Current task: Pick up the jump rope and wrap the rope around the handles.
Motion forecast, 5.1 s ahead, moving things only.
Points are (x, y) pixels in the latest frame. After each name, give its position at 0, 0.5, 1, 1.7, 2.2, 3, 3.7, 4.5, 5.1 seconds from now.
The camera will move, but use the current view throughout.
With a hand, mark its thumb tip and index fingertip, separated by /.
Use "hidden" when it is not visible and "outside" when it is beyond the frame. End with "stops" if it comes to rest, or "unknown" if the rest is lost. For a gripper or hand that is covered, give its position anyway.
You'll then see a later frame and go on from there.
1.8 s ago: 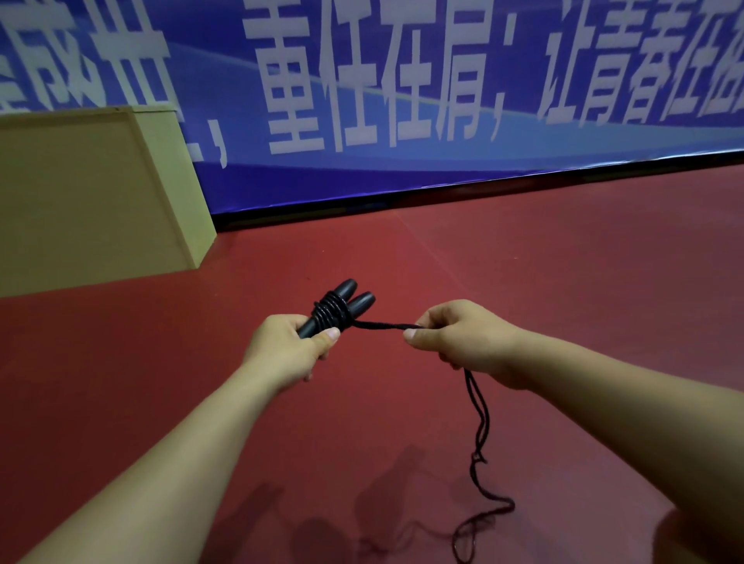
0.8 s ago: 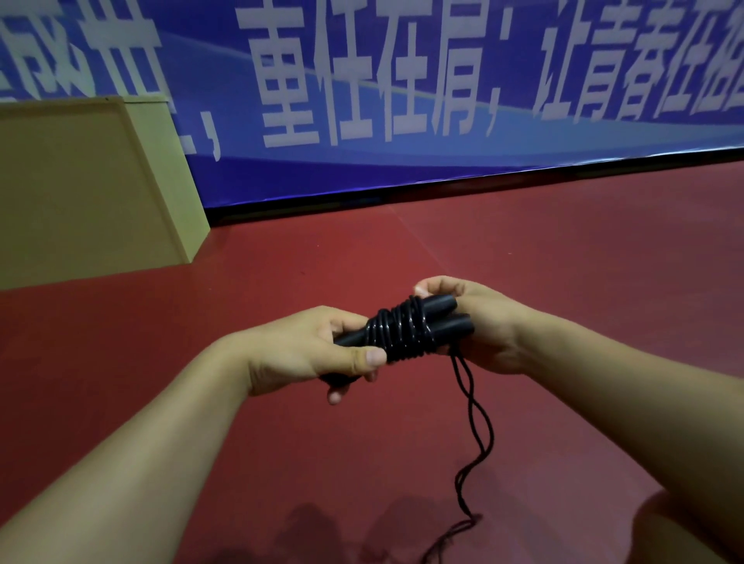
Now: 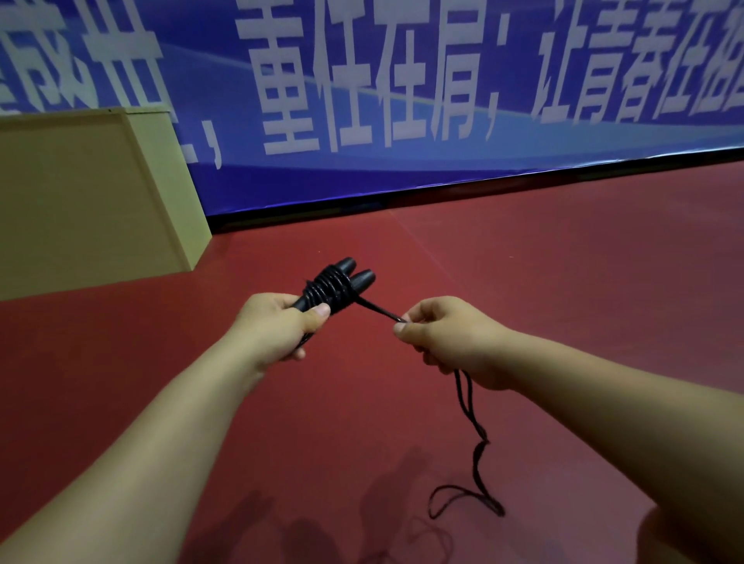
black jump rope: (331, 290) (321, 306) (371, 352) (389, 285) (364, 289) (335, 315) (402, 372) (381, 296) (333, 307)
left hand: (326, 306)/(323, 317) (315, 321)/(301, 330) (353, 373)/(341, 374) (379, 291)/(389, 323) (360, 323)/(356, 326) (323, 339)/(312, 320) (369, 386)/(373, 372) (363, 311)/(364, 321) (324, 316)/(317, 334)
right hand: (392, 325)/(400, 336) (381, 310)/(405, 337) (401, 295)/(399, 307) (384, 311)/(376, 323) (367, 332)/(360, 340) (353, 351)/(352, 365) (380, 315)/(390, 323) (373, 347)/(375, 378) (377, 361)/(379, 377)

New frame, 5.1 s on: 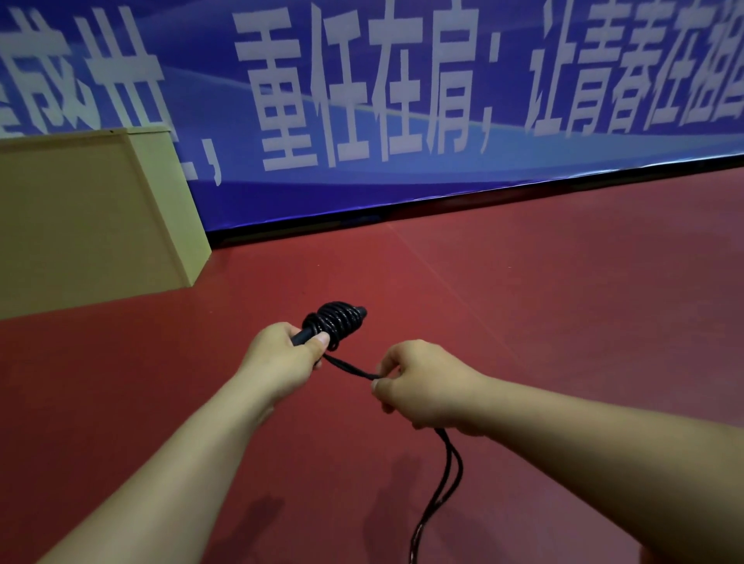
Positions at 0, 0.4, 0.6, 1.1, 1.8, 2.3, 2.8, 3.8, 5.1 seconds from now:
black jump rope: (332, 323) (346, 346) (370, 369) (409, 401) (443, 406) (396, 314) (357, 328) (391, 387) (301, 359)
left hand: (324, 333)/(317, 351) (331, 357)/(318, 365) (347, 376)/(339, 376) (376, 403)/(382, 396) (397, 399)/(400, 406) (369, 315)/(365, 334) (342, 325)/(326, 341) (350, 361)/(356, 368) (308, 279)/(321, 326)
right hand: (377, 378)/(380, 394) (385, 338)/(385, 349) (384, 326)/(384, 337) (391, 348)/(397, 349) (398, 343)/(412, 352) (384, 355)/(384, 381) (377, 366)/(381, 380) (375, 336)/(382, 355) (320, 326)/(314, 334)

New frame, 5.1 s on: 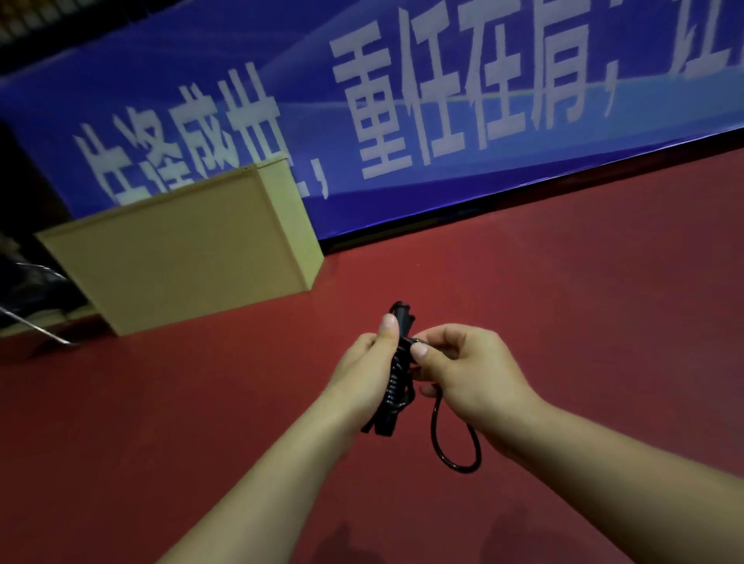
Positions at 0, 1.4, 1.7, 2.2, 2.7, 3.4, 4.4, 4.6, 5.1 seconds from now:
black jump rope: (395, 374) (397, 437) (388, 432) (374, 428) (346, 459) (341, 450) (362, 448) (360, 452) (362, 469)
left hand: (398, 305)/(413, 342) (396, 427)/(410, 401) (386, 431)/(392, 397) (361, 415)/(383, 397) (372, 403)/(383, 396) (367, 423)/(376, 403) (343, 422)/(379, 416) (333, 398)/(385, 389) (336, 399)/(396, 399)
right hand: (412, 345)/(406, 352) (395, 394)/(393, 413) (389, 391)/(389, 401) (377, 393)/(383, 398) (355, 424)/(339, 421) (383, 356)/(394, 393) (380, 388)/(375, 365) (368, 394)/(373, 366) (356, 418)/(356, 385)

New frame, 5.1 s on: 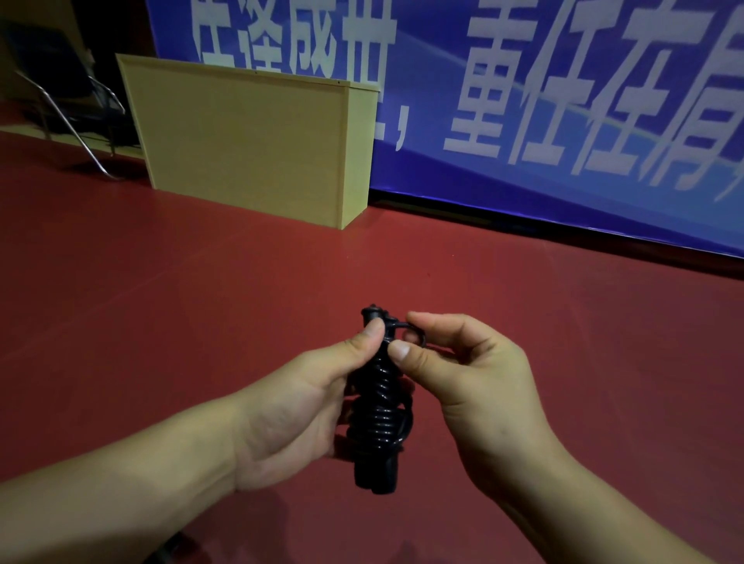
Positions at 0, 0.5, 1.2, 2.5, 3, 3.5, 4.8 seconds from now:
black jump rope: (377, 401) (351, 397) (340, 383) (365, 441) (355, 396) (353, 418) (344, 427)
left hand: (388, 324)/(433, 356) (391, 307)/(422, 362) (383, 392)/(383, 350) (409, 365)/(425, 389) (371, 321)/(395, 351) (393, 342)/(405, 376) unknown
right hand: (390, 353)/(404, 323) (376, 345)/(381, 329) (401, 355)/(395, 344) (416, 329)/(409, 360) (385, 353)/(389, 380) (408, 335)/(398, 338) (399, 352)/(404, 357)

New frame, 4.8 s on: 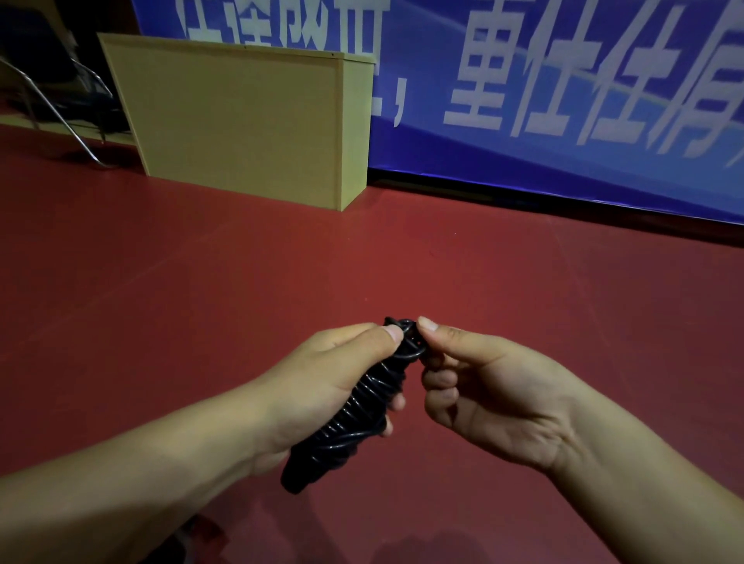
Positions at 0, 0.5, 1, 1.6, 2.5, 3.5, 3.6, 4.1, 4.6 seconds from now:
black jump rope: (357, 409) (350, 420) (350, 405) (355, 420) (362, 405) (374, 404) (373, 405) (384, 360) (369, 369)
right hand: (412, 331)/(417, 336) (395, 344)/(397, 347) (399, 333)/(385, 329) (401, 342)/(413, 343) (412, 332)/(391, 325) (413, 345)/(399, 332) (417, 347)/(397, 339) (418, 332)/(420, 345) (426, 326)/(404, 320)

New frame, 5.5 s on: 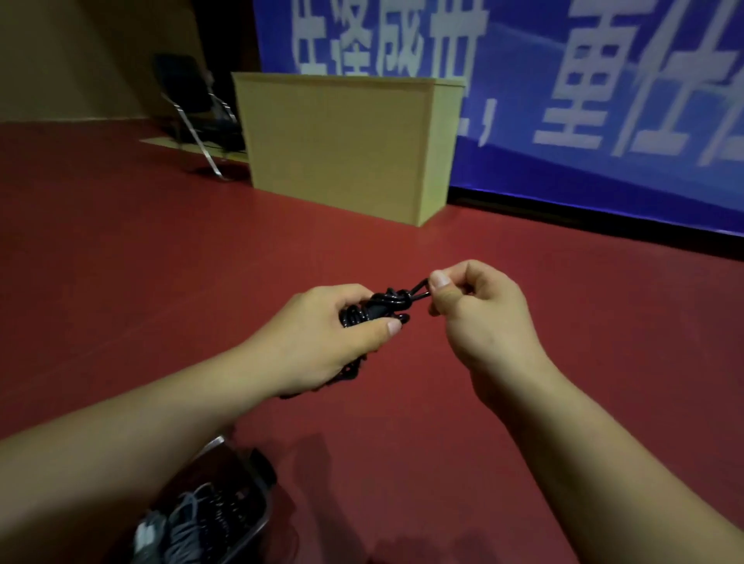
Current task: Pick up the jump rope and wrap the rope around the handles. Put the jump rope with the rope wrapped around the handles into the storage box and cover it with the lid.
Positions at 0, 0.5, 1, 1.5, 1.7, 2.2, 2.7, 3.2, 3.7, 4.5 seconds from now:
black jump rope: (363, 326) (180, 415) (191, 527) (211, 518) (211, 518) (211, 518) hidden hidden hidden hidden
dark translucent box lid with handle: hidden hidden (149, 474) (149, 474) (149, 474) (140, 477) (159, 504) (166, 525) (167, 540) (177, 544)
left hand: (395, 324)/(384, 327) (201, 411)/(186, 436) (162, 489)/(176, 494) (184, 501)/(183, 491) (124, 502)/(94, 497) (90, 498)/(68, 542) outside outside outside outside
right hand: (431, 269)/(432, 293) (208, 379)/(203, 390) (183, 489)/(156, 486) (219, 467)/(211, 459) (215, 440)/(218, 440) (179, 447)/(202, 424) (200, 474)/(232, 427) (212, 508)/(226, 482) (198, 488)/(214, 465) (204, 494)/(239, 486)

